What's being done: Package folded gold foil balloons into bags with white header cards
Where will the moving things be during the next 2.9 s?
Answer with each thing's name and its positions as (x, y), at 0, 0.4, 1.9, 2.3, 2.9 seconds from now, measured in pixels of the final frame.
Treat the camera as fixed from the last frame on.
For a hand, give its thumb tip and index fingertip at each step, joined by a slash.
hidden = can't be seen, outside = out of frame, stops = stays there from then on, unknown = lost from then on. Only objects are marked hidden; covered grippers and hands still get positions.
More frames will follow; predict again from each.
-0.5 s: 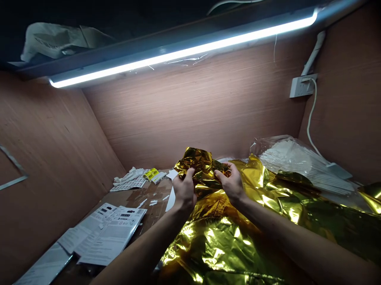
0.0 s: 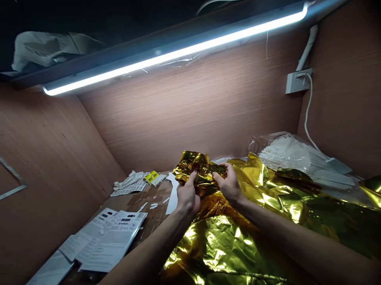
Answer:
gold foil balloon: (200, 171) (201, 176) hidden (250, 157) outside
left hand: (196, 169)/(194, 169) (199, 178)/(193, 170) outside/(269, 259) (278, 236)/(267, 211) (245, 225)/(251, 221)

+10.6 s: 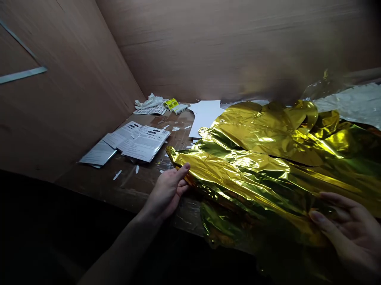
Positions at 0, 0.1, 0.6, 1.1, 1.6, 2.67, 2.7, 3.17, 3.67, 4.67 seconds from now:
gold foil balloon: (247, 188) (248, 188) (248, 187) (245, 183) (242, 177) (236, 181) (236, 181) (235, 179) (243, 178) (252, 180)
left hand: (189, 165)/(192, 166) (193, 164)/(193, 165) (199, 161)/(199, 160) (191, 154)/(196, 153) (188, 155)/(192, 152) (192, 163)/(197, 156) (192, 162)/(197, 155) (197, 162)/(200, 159) (212, 166)/(208, 159) (228, 161)/(226, 155)

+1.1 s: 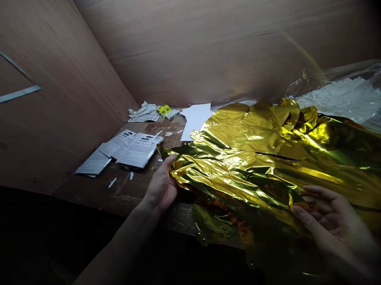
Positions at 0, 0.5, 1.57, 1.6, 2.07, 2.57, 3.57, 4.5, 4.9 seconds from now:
gold foil balloon: (232, 180) (228, 176) (224, 180) (224, 180) (222, 178) (228, 177) (239, 177) (238, 176) (246, 177)
left hand: (180, 157)/(185, 156) (178, 158)/(181, 155) (183, 166)/(187, 158) (183, 165)/(187, 158) (187, 164)/(190, 161) (199, 167)/(196, 161) (216, 161)/(215, 156) unknown
right hand: (291, 206)/(303, 187) (292, 201)/(299, 186) (296, 200)/(309, 184) (296, 200)/(309, 184) (296, 200)/(309, 184) (297, 198)/(307, 184) (297, 199)/(305, 185) (299, 199)/(306, 187) (301, 199)/(307, 187)

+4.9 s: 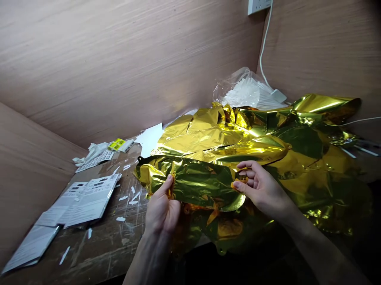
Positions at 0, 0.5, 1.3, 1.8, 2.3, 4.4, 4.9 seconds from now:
gold foil balloon: (195, 182) (174, 178) (204, 187) (203, 190) (209, 192) (238, 188) (236, 191)
left hand: (173, 176)/(177, 169) (163, 174)/(158, 173) (193, 198)/(207, 182) (197, 205)/(217, 191) (198, 203)/(220, 190) (243, 211)/(244, 169) (232, 193)/(245, 171)
right hand: (233, 181)/(237, 169) (234, 181)/(237, 169) (235, 184)/(236, 170) (241, 180)/(233, 172) (232, 197)/(224, 184) unknown

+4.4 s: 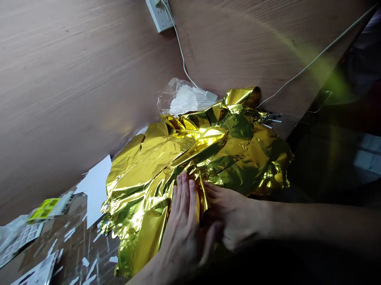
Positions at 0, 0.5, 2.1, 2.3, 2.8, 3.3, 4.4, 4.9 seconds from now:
gold foil balloon: (198, 202) (202, 202) (199, 192) (201, 186) (201, 191) (205, 217) (191, 225) (194, 249)
left hand: (211, 221)/(194, 183) (202, 204)/(203, 178) (205, 200)/(187, 174) (196, 192)/(179, 164) (189, 190)/(189, 186) (199, 254)/(213, 268) (182, 231)/(189, 221) (177, 257)/(201, 220)

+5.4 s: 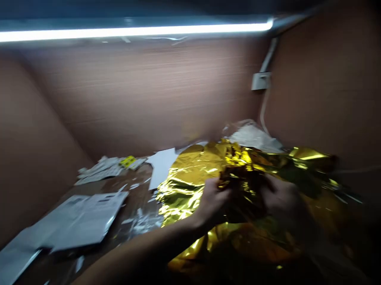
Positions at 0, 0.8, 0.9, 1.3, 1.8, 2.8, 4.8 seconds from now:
gold foil balloon: (243, 190) (248, 192) (248, 195) (248, 197) (244, 201) (250, 207) (233, 189)
left hand: (244, 185)/(242, 195) (238, 182)/(243, 180) (235, 181)/(240, 186) (238, 187)/(242, 164) (242, 192)/(255, 192) (252, 204)/(254, 197) (216, 206)/(223, 187)
right hand: (252, 179)/(248, 184) (262, 183)/(260, 195) (264, 186)/(254, 189) (262, 190)/(253, 189) (258, 192)/(247, 184) (280, 207)/(265, 211) (240, 178)/(234, 180)

